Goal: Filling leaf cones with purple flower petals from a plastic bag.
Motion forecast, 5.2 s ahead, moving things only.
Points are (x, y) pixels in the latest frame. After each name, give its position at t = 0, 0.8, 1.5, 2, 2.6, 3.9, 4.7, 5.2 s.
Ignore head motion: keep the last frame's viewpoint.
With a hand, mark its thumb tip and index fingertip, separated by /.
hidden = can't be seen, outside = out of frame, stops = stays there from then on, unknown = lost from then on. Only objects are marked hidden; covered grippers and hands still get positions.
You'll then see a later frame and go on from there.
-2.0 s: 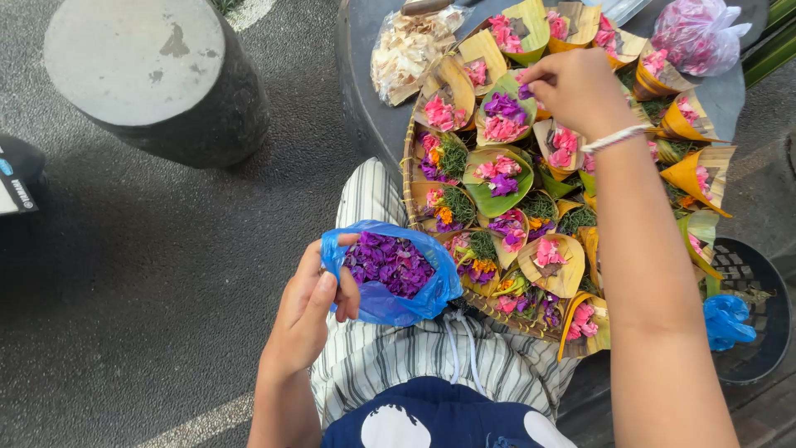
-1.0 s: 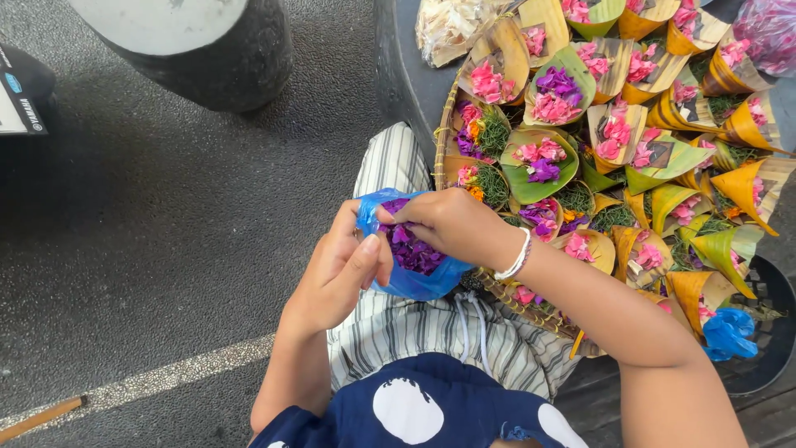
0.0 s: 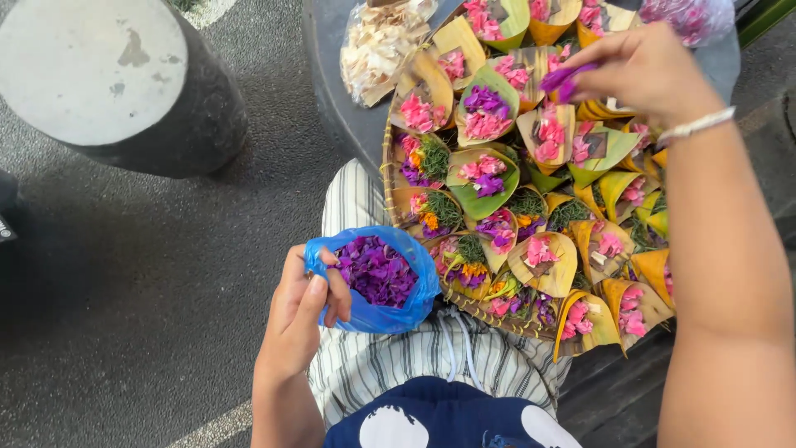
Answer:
blue plastic bag of purple petals: (376, 279) (370, 270) (364, 271) (361, 275) (371, 275) (369, 271) (359, 277) (372, 277)
pinch of purple petals: (563, 81) (535, 76) (520, 67) stops
pinch of purple petals: hidden hidden hidden (361, 248) (527, 101) (559, 58) stops
pinch of purple petals: hidden hidden hidden hidden hidden hidden (362, 260) (607, 91)
left hand: (318, 276)/(331, 262) (310, 269)/(324, 255) (318, 273)/(336, 239) (315, 280)/(331, 245) (319, 278)/(332, 247) (319, 279)/(334, 245) stops
right hand: (574, 85)/(563, 69) (537, 62)/(534, 49) (361, 262)/(340, 249) (377, 260)/(347, 249) (540, 102)/(530, 80) (509, 129)/(490, 108) (379, 269)/(363, 258) (622, 90)/(614, 74)

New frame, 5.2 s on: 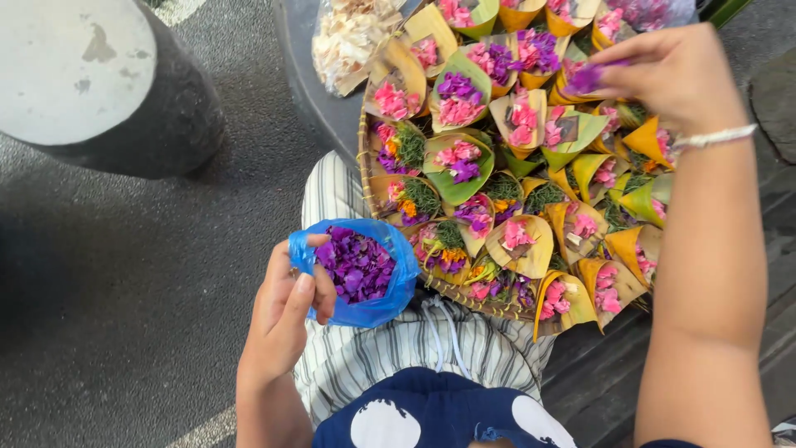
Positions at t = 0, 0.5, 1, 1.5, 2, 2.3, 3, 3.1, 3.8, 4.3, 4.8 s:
blue plastic bag of purple petals: (357, 271) (355, 269) (356, 265) (332, 269) (333, 265) (349, 264) (358, 270) (358, 270) (358, 259) (339, 277) (347, 270)
pinch of purple petals: hidden hidden hidden hidden (382, 238) (633, 121) (601, 135) (602, 135) (607, 134) stops
left hand: (309, 275)/(321, 241) (301, 273)/(314, 240) (302, 269)/(315, 236) (295, 270)/(306, 234) (291, 275)/(304, 235) (299, 270)/(311, 233) (305, 274)/(317, 239) (305, 273)/(317, 238) (310, 265)/(323, 227) (295, 269)/(315, 230) (295, 272)/(315, 235)
right hand: (602, 78)/(595, 61) (598, 80)/(598, 65) (627, 44)/(626, 35) (346, 272)/(338, 261) (389, 243)/(372, 228) (656, 128)/(649, 111) (602, 141)/(606, 127) (604, 139)/(609, 128) (586, 124)/(580, 114) (339, 249)/(343, 248) (384, 251)/(369, 240)

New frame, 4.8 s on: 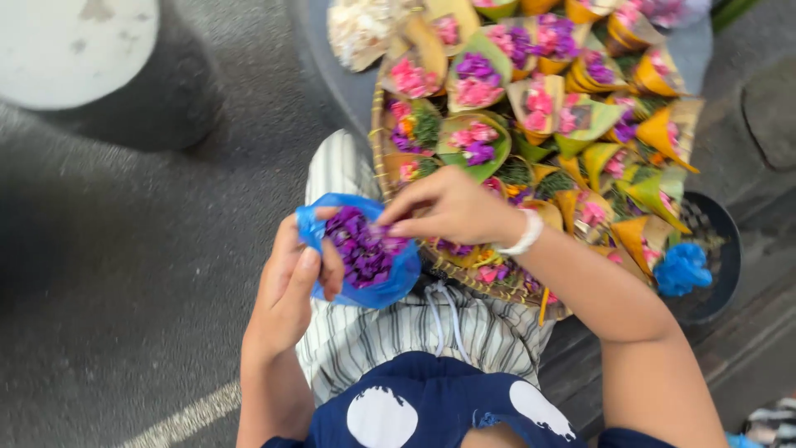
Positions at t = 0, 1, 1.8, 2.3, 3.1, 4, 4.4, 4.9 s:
pinch of purple petals: (388, 235) (595, 179) (610, 164) stops
pinch of purple petals: hidden hidden hidden hidden hidden hidden (430, 218) (589, 109)
left hand: (311, 250)/(330, 214) (329, 243)/(341, 215) (329, 249)/(341, 216) (320, 249)/(334, 221) (322, 243)/(338, 213) (319, 251)/(336, 219) (320, 245)/(338, 215) (312, 242)/(329, 212)
right hand: (398, 233)/(383, 221) (586, 175)/(590, 167) (622, 162)/(624, 144) (619, 144)/(618, 137) (485, 200)/(471, 188) (352, 275)/(346, 273) (433, 213)/(421, 203) (592, 116)/(584, 100)

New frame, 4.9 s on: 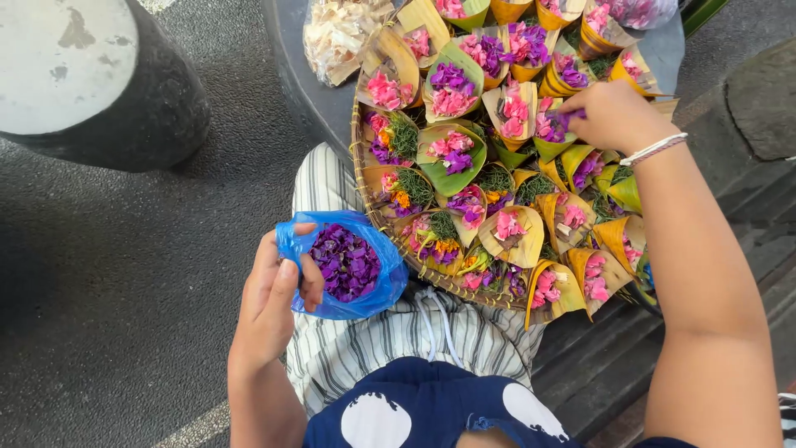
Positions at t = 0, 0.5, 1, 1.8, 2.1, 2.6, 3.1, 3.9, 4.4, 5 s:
blue plastic bag of purple petals: (346, 264) (347, 260) (338, 258) (328, 271) (332, 270) (335, 267) (335, 265) (318, 256) (325, 250) (350, 256)
pinch of purple petals: hidden hidden hidden (328, 251) (326, 251) (499, 120) (512, 114) (518, 102) stops
pinch of purple petals: hidden hidden hidden hidden hidden hidden hidden hidden (342, 242) (546, 230)
left hand: (289, 262)/(308, 231) (289, 258)/(307, 228) (280, 260)/(299, 227) (280, 267)/(303, 232) (284, 267)/(305, 233) (286, 269)/(306, 235) (275, 267)/(298, 238) (312, 270)/(335, 235) (319, 271)/(340, 244) (320, 270)/(338, 240)
right hand: (572, 125)/(563, 109) (570, 131)/(566, 118) (545, 119)/(542, 114) (338, 255)/(315, 246) (338, 262)/(320, 255) (511, 120)/(494, 109) (520, 109)/(515, 97) (369, 262)/(358, 250) (356, 253)/(338, 237) (552, 240)/(541, 213)

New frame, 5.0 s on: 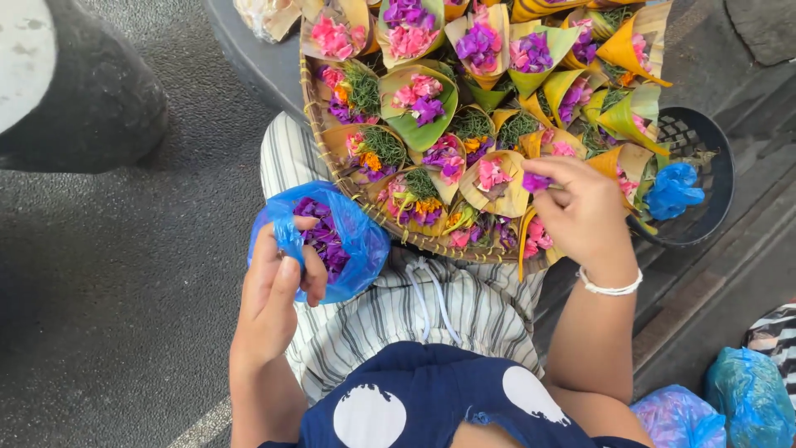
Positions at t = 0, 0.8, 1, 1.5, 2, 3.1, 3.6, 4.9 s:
blue plastic bag of purple petals: (323, 240) (316, 232) (297, 237) (293, 246) (319, 235) (337, 222) (318, 227) (340, 234)
pinch of purple petals: (536, 182) (515, 179) stops
pinch of purple petals: hidden hidden hidden (320, 229) (344, 184) (568, 152) (555, 168) (555, 168)
left hand: (291, 260)/(309, 224) (282, 253)/(307, 214) (267, 273)/(305, 224) (266, 278)/(300, 227) (268, 269)/(299, 221) (246, 250)/(270, 208) (266, 268)/(301, 218) (271, 264)/(298, 221)
right hand: (543, 192)/(528, 164) (471, 191)/(468, 178) (340, 259)/(321, 250) (328, 237)/(304, 217) (342, 191)/(335, 170) (581, 157)/(579, 138) (330, 235)/(330, 233) outside

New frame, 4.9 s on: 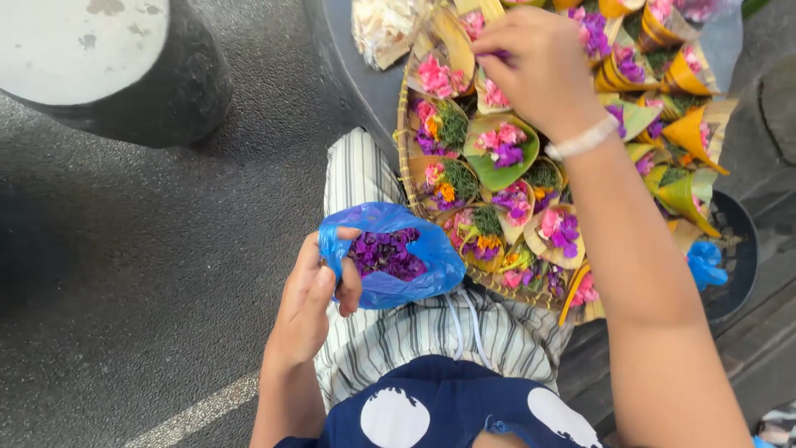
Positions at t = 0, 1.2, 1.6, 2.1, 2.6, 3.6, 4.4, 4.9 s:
blue plastic bag of purple petals: (391, 255) (343, 240) (346, 246) (377, 240) (380, 239) (324, 248) (329, 246) (350, 235)
pinch of purple petals: (495, 56) (445, 46) stops
pinch of purple petals: hidden hidden (358, 244) outside (509, 10) (464, 5) stops
pinch of purple petals: hidden hidden hidden hidden hidden hidden (356, 247) (492, 20)
left hand: (326, 270)/(351, 234) (322, 279)/(357, 217) (305, 277)/(346, 215) (314, 263)/(347, 208) (319, 258)/(347, 206) (294, 283)/(331, 217) (303, 277)/(330, 213) (293, 253)/(322, 199)
right hand: (486, 55)/(483, 51) (374, 253)/(365, 246) (390, 243)/(371, 238) (534, 10)/outside (512, 9)/outside (367, 262)/(359, 248) (365, 256)/(361, 255) (500, 28)/(495, 15)

